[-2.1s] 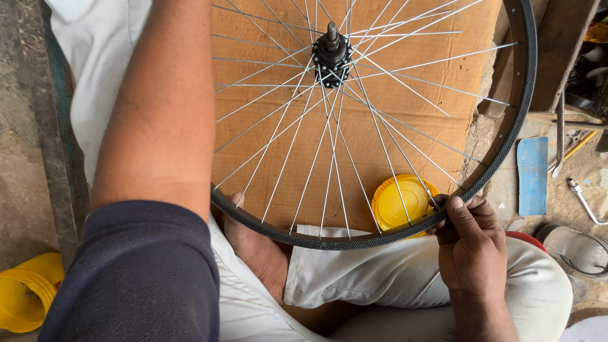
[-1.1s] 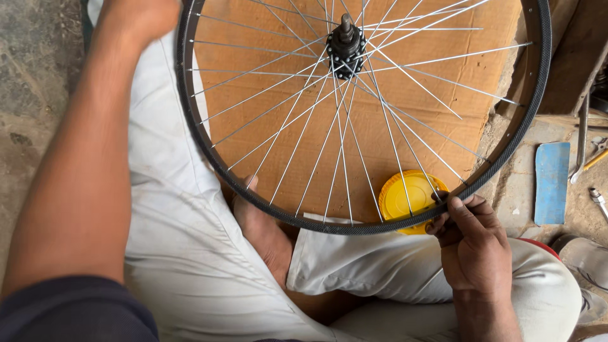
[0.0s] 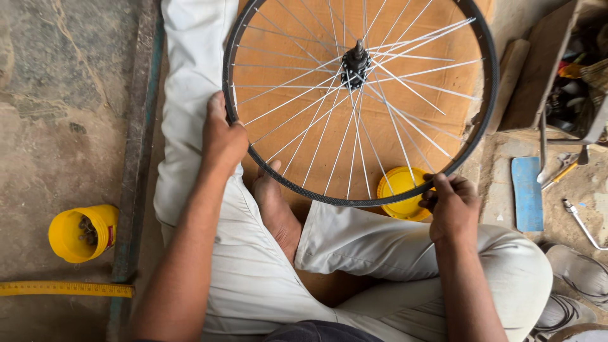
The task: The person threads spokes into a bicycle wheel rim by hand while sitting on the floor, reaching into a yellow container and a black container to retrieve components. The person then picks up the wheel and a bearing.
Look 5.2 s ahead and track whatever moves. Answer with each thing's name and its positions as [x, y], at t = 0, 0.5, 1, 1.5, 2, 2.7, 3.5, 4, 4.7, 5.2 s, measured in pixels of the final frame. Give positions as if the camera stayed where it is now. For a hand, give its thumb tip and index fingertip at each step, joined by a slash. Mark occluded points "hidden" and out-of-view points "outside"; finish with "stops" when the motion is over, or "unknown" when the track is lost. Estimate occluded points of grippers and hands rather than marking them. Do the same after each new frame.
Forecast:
black-rimmed spoked bicycle wheel: [356, 68] [357, 76] [360, 77] [358, 75] [359, 69] [358, 71] [360, 65] [368, 64] [353, 62] [348, 63]
left hand: [236, 122]/[223, 93] [231, 113]/[232, 95] [232, 112]/[235, 96] [225, 112]/[237, 105] [221, 104]/[237, 96] [227, 106]/[237, 98] [267, 161]/[275, 147] [321, 145]/[333, 134] [340, 178]/[331, 184] [350, 169]/[346, 169]
right hand: [439, 175]/[440, 178] [429, 182]/[428, 185] [428, 183]/[429, 185] [434, 181]/[431, 183] [433, 180]/[432, 181] [431, 180]/[429, 180] [435, 174]/[433, 176] [394, 196]/[386, 194] [396, 192]/[390, 195] [402, 188]/[396, 189]

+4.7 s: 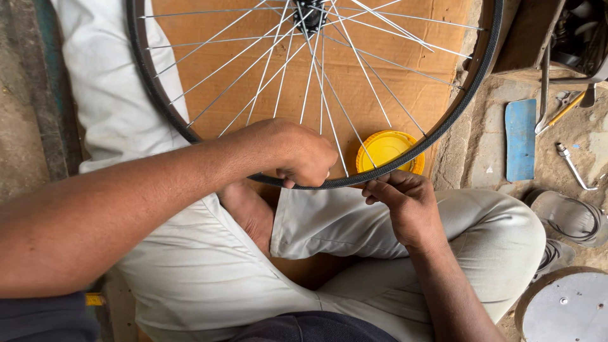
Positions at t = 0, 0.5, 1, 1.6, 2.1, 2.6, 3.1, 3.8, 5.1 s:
black-rimmed spoked bicycle wheel: [311, 19] [305, 21] [311, 8] [298, 9] [307, 20] [305, 20] [317, 19] [319, 5] [293, 6]
left hand: [307, 176]/[297, 183] [318, 166]/[314, 165] [339, 167]/[324, 171] [325, 63]/[323, 53] [299, 55]/[308, 64] [297, 56]/[309, 66] [352, 131]/[358, 132] [379, 129]/[382, 129] [375, 127]/[380, 126]
right hand: [373, 183]/[367, 187] [381, 179]/[374, 179] [382, 183]/[373, 181] [383, 91]/[391, 69] [331, 65]/[331, 63] [330, 64]/[324, 50] [332, 222]/[329, 223] [434, 161]/[437, 142] [394, 154]/[396, 149]

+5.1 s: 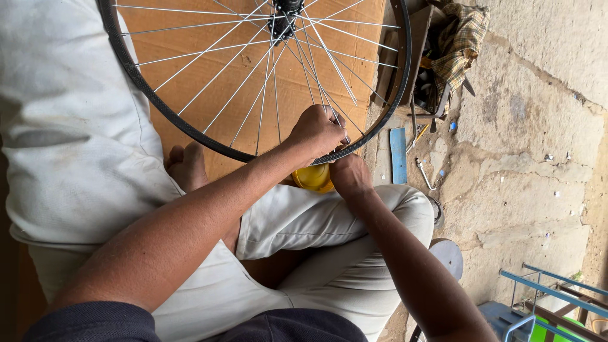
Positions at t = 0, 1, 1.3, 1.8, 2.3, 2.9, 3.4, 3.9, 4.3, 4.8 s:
black-rimmed spoked bicycle wheel: [277, 24] [276, 26] [276, 31] [279, 39] [277, 40] [278, 41] [274, 43] [273, 37] stops
left hand: [340, 131]/[343, 130] [340, 133]/[342, 127] [341, 133]/[342, 125] [343, 134]/[340, 124] [343, 135]/[339, 125] [342, 137]/[339, 124] [345, 136]/[335, 118] [349, 138]/[334, 117] [346, 140]/[334, 122] [345, 140]/[332, 116]
right hand: [333, 160]/[332, 156] [335, 164]/[341, 154] [358, 164]/[356, 159] [354, 153]/[361, 153] [353, 150]/[363, 145] [354, 151]/[353, 148] [352, 153]/[351, 150] [354, 154]/[353, 151] [323, 160]/[326, 157] [319, 164]/[323, 158]

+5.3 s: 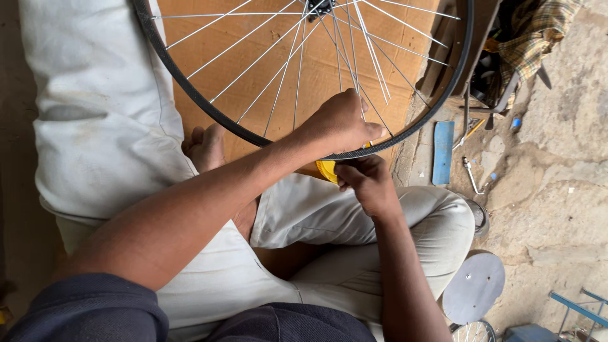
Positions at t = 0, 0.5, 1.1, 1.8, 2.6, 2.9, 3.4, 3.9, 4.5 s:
black-rimmed spoked bicycle wheel: [315, 11] [332, 34] [324, 29] [319, 12] [322, 2] outside outside outside outside
left hand: [376, 135]/[356, 118] [365, 130]/[353, 127] [381, 130]/[369, 122] [380, 131]/[368, 123] [371, 117]/[362, 123] [372, 119]/[367, 123] [376, 135]/[359, 139] [372, 139]/[363, 141] [372, 141]/[369, 139]
right hand: [343, 166]/[339, 166] [397, 144]/[396, 129] [376, 161]/[382, 159] [370, 149]/[376, 152] [369, 150]/[371, 147] stops

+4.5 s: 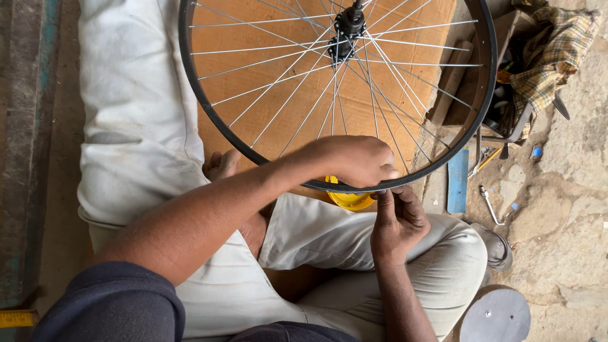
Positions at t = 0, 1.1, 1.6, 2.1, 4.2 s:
black-rimmed spoked bicycle wheel: [343, 44] [344, 41] [341, 38] [336, 37] [325, 55]
right hand: [384, 190]/[386, 185] [378, 185]/[382, 184] [380, 183]/[383, 182] [375, 190]/[378, 186] [362, 210]/[367, 206]

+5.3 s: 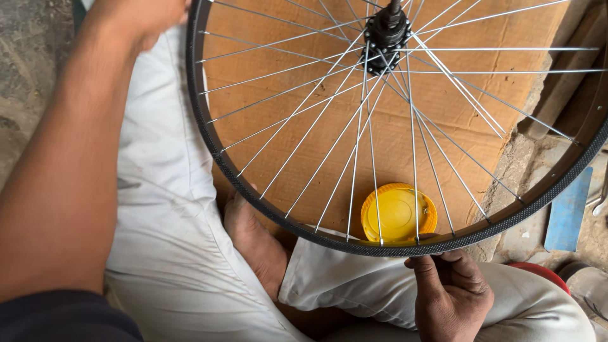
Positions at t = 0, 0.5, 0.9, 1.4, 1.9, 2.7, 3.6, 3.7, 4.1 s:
black-rimmed spoked bicycle wheel: [386, 48] [391, 52] [399, 67] [398, 70] [390, 67] [391, 58] [409, 43] [407, 48] [400, 54]
left hand: outside [196, 122]/[183, 90] [353, 213]/[365, 195] [442, 254]/[410, 247] [364, 247]/[369, 245] [385, 241]/[359, 239] [397, 136]/[391, 152] [396, 138]/[388, 152] [378, 131]/[381, 145]
right hand: [419, 252]/[427, 249] [426, 247]/[433, 244] [433, 258]/[439, 253] [427, 271]/[434, 268] [462, 257]/[468, 252] [443, 257]/[446, 256] [494, 202]/[485, 203] [468, 141]/[467, 131] [414, 153]/[421, 148]

